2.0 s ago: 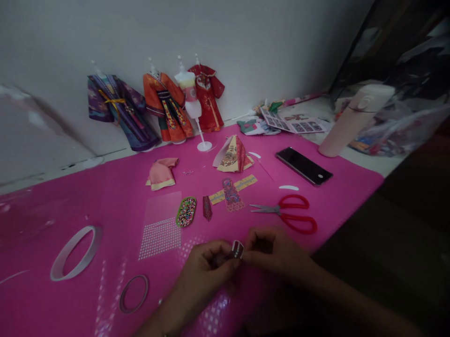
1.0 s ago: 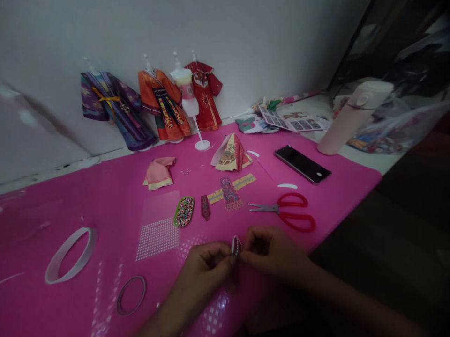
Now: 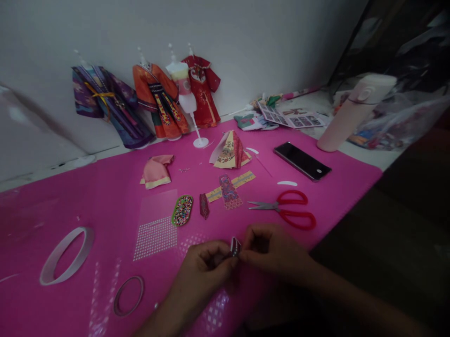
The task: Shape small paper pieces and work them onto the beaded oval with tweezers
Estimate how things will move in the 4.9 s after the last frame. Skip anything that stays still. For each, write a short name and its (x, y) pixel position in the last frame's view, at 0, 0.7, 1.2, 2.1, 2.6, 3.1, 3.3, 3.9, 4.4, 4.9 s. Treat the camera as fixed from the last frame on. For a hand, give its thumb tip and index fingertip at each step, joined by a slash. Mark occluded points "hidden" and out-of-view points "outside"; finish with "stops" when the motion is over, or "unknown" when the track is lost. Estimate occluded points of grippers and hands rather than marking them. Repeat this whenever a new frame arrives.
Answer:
right hand: (238, 260)/(244, 257) (238, 263)/(244, 261) (237, 264)/(244, 261) (237, 264)/(243, 261) (238, 265)/(244, 261) (238, 266)/(244, 262) (238, 266)/(244, 262) (236, 266)/(243, 263) (238, 263)/(243, 262) (248, 256)/(241, 264)

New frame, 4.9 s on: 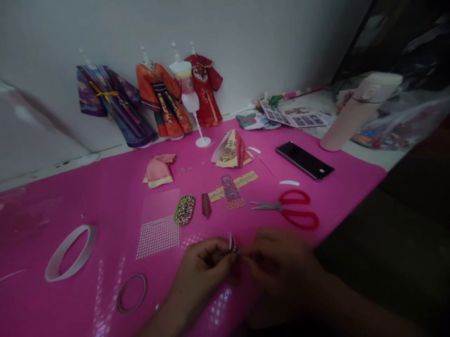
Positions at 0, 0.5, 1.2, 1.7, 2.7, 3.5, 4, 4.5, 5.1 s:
left hand: (238, 255)/(233, 265) (236, 261)/(234, 272) stops
right hand: (250, 255)/(243, 263) (250, 257)/(250, 273) (251, 256)/(251, 272) (253, 255)/(250, 268) (247, 258)/(248, 264) (246, 259)/(246, 265) stops

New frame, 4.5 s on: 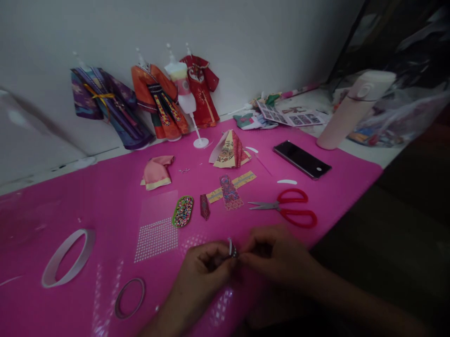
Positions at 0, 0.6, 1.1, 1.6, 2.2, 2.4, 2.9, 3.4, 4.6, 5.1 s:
right hand: (242, 260)/(240, 264) (244, 261)/(242, 265) (243, 262)/(244, 266) (241, 260)/(244, 266) (243, 263)/(243, 267) (242, 261)/(242, 266) (248, 257)/(246, 269) (250, 257)/(253, 273) (250, 256)/(251, 268) (250, 255)/(250, 268)

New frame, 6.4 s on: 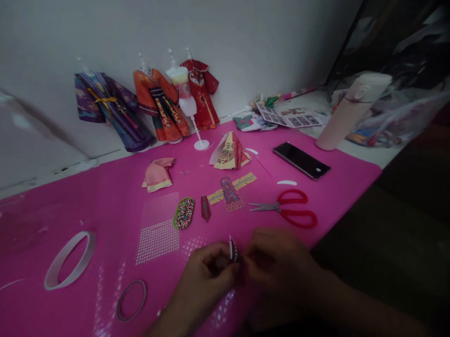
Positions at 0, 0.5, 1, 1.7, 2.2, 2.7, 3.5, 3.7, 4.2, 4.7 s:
dark red pearl-trimmed paper piece: (233, 252) (235, 249) (236, 253) (232, 260) (230, 260) (229, 261) (239, 262) (241, 251) (236, 248) (237, 246)
small white backing strip: hidden hidden hidden (244, 260) (246, 259) (248, 251) (238, 255) (241, 244) (234, 242) hidden
left hand: (241, 267)/(236, 270) (240, 261)/(240, 270) (242, 269)/(239, 273) (240, 272)/(235, 281) (238, 275)/(234, 280) (237, 279)/(236, 282) (238, 277)/(234, 277) (235, 254)/(230, 268) (220, 254)/(220, 262) (231, 249)/(234, 255)
right hand: (253, 256)/(252, 268) (251, 259)/(253, 272) (254, 263)/(254, 272) (257, 260)/(252, 263) (258, 257)/(253, 260) (252, 251)/(255, 252) (247, 259)/(252, 260) (253, 247)/(254, 249) (252, 245)/(248, 249) (249, 247)/(245, 253)

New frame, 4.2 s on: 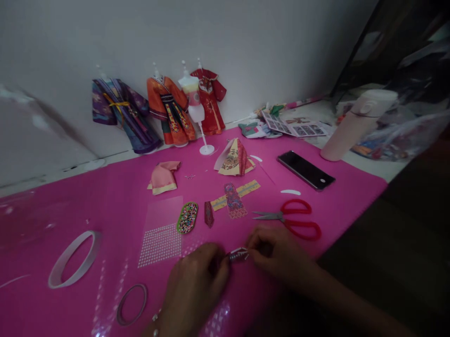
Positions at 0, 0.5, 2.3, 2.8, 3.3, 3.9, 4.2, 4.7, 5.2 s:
left hand: (222, 261)/(222, 270) (234, 257)/(236, 264) outside unknown

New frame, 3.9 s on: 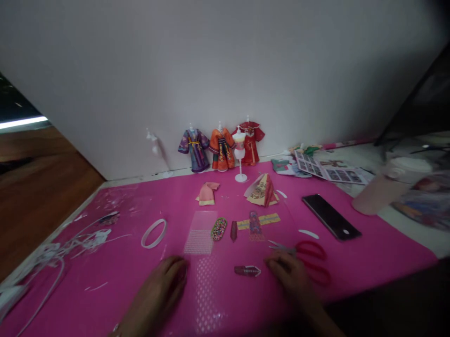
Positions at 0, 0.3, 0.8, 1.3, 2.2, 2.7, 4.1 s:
green oval with multicolored beads: (219, 229) (219, 229) (220, 229) (223, 230) (258, 266) (263, 259) (253, 264)
left hand: (184, 277)/(190, 266) (186, 261)/(187, 254) (220, 234)/(217, 226) (220, 237)/(220, 221) (244, 275)/(249, 245) (234, 249)/(237, 236) (247, 265)/(247, 248)
right hand: (268, 259)/(265, 268) (266, 262)/(262, 267) (274, 267)/(266, 261) (303, 254)/(297, 248) (271, 274)/(264, 255) (272, 264)/(270, 246) (268, 270)/(261, 246)

